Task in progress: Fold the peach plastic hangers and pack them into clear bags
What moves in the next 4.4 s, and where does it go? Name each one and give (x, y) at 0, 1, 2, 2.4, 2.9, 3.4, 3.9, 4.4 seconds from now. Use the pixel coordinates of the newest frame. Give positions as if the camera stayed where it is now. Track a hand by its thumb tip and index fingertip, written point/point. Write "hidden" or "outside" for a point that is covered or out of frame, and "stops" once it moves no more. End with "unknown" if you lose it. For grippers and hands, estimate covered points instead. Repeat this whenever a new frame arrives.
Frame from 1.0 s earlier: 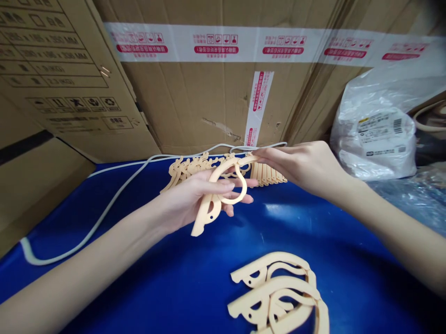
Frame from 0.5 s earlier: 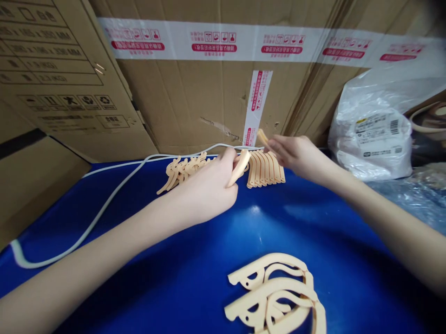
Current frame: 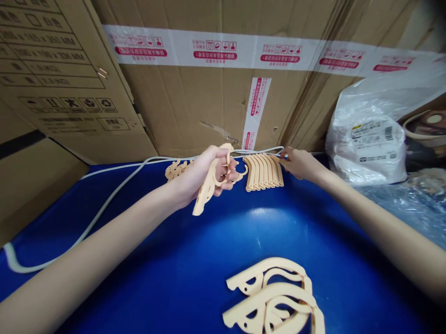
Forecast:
peach plastic folding hanger: (213, 178) (254, 164) (307, 191) (264, 157) (249, 169) (273, 137) (262, 164) hidden
left hand: (233, 154)/(232, 169) (238, 155)/(234, 168) (235, 158)/(230, 167) (247, 160)/(252, 176) (248, 167)/(250, 184) (202, 153)/(202, 161) (199, 158)/(195, 162) (252, 275)/(239, 256)
right hand: (280, 161)/(279, 159) (251, 164)/(253, 175) (276, 143)/(263, 146) (287, 137)/(291, 134) (255, 175)/(260, 182) (272, 144)/(276, 149) (262, 178)/(252, 177) (261, 173)/(256, 174)

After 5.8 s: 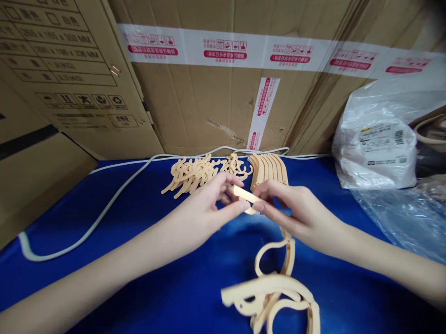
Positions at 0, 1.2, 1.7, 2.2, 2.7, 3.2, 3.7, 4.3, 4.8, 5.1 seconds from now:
peach plastic folding hanger: (275, 227) (312, 196) (246, 153) (233, 168) (223, 180) (230, 175) (247, 168) (248, 167) (252, 165) (276, 145)
left hand: (246, 202)/(244, 198) (191, 152)/(186, 157) (243, 178)/(230, 186) (229, 181)/(234, 169) (234, 191)/(236, 191) (242, 183)/(240, 177) (259, 172)/(259, 168) (259, 172)/(259, 167) unknown
right hand: (255, 206)/(255, 209) (280, 142)/(267, 141) (291, 138)/(312, 131) (258, 167)/(256, 161) (251, 176)/(252, 172) (273, 153)/(272, 153) (268, 161)/(265, 155) (268, 161)/(263, 156) (261, 137)/(256, 154) (266, 137)/(263, 148)

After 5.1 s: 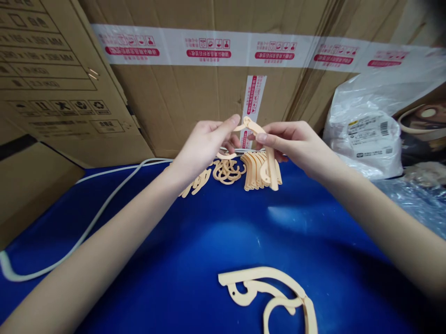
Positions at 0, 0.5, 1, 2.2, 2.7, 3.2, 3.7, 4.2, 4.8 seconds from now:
peach plastic folding hanger: (263, 144) (276, 167) (309, 180) (248, 138) (249, 154) (271, 143) (266, 163) hidden hidden
peach plastic folding hanger: (272, 289) (272, 289) (272, 289) (272, 289) (272, 289) (272, 289) (272, 289) (272, 289) (271, 251)
left hand: (241, 117)/(242, 146) (242, 126)/(224, 153) (232, 155)/(234, 165) (238, 134)/(244, 143) (229, 143)/(227, 154) (190, 159)/(186, 162) (210, 179)/(211, 175) (241, 296)/(230, 253) (237, 214)/(228, 211)
right hand: (252, 136)/(251, 148) (261, 142)/(252, 139) (257, 139)/(248, 148) (259, 142)/(262, 139) (248, 151)/(252, 166) (267, 148)/(269, 148) (270, 166)/(260, 165) (267, 171)/(258, 168) (236, 216)/(240, 221)

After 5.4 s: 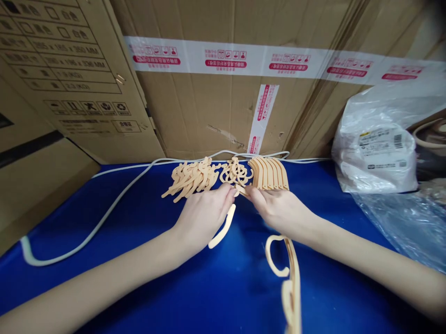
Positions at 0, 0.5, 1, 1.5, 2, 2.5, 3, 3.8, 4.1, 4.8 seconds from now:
peach plastic folding hanger: (286, 237) (312, 223) (297, 215) (242, 147) (235, 168) (234, 176) (234, 175) (219, 182) (219, 179) (245, 178)
left hand: (231, 192)/(229, 203) (200, 155)/(197, 166) (223, 147)/(217, 163) (245, 175)/(254, 149) (248, 179)/(256, 184) (249, 185)/(242, 186) (251, 183)/(239, 187) (250, 173)/(235, 175) (249, 169)/(231, 173) (268, 168)/(263, 172)
right hand: (256, 198)/(249, 198) (252, 180)/(241, 189) (276, 157)/(271, 160) (294, 149)/(296, 142) (270, 168)/(265, 166) (284, 159)/(280, 166) (274, 163)/(274, 157) stops

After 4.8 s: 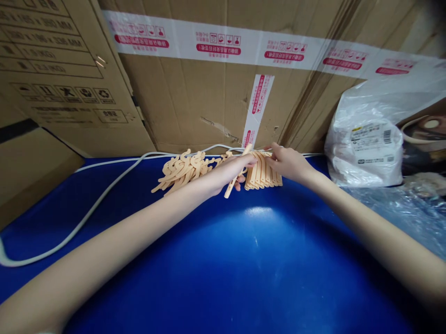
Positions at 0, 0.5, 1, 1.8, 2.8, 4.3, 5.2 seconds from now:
peach plastic folding hanger: (238, 172) (238, 165) (258, 150) (284, 166) (251, 144) (277, 162) hidden
left hand: (261, 160)/(257, 165) (263, 147)/(258, 163) (250, 123)/(240, 149) (253, 131)/(241, 152) (234, 143)/(240, 144) (213, 161)/(206, 163) (243, 254)/(243, 221)
right hand: (268, 157)/(265, 151) (264, 147)/(261, 152) (258, 144)/(257, 157) (267, 142)/(266, 154) (267, 150)/(257, 134) (279, 162)/(274, 164) (273, 201)/(261, 198)

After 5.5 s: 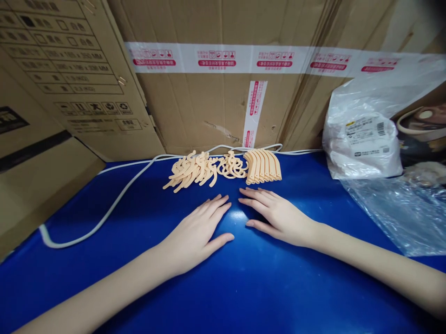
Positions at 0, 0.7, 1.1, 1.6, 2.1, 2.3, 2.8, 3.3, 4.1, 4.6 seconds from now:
left hand: (234, 235)/(232, 205) (229, 237)/(230, 208) (230, 239)/(231, 210) (235, 246)/(233, 210) stops
right hand: (246, 225)/(237, 203) (251, 228)/(241, 203) (252, 228)/(242, 205) (254, 230)/(243, 208) (253, 231)/(242, 210) (253, 231)/(242, 210) (253, 231)/(242, 210) (253, 230)/(242, 209) (264, 162)/(277, 156) (269, 164)/(274, 159)

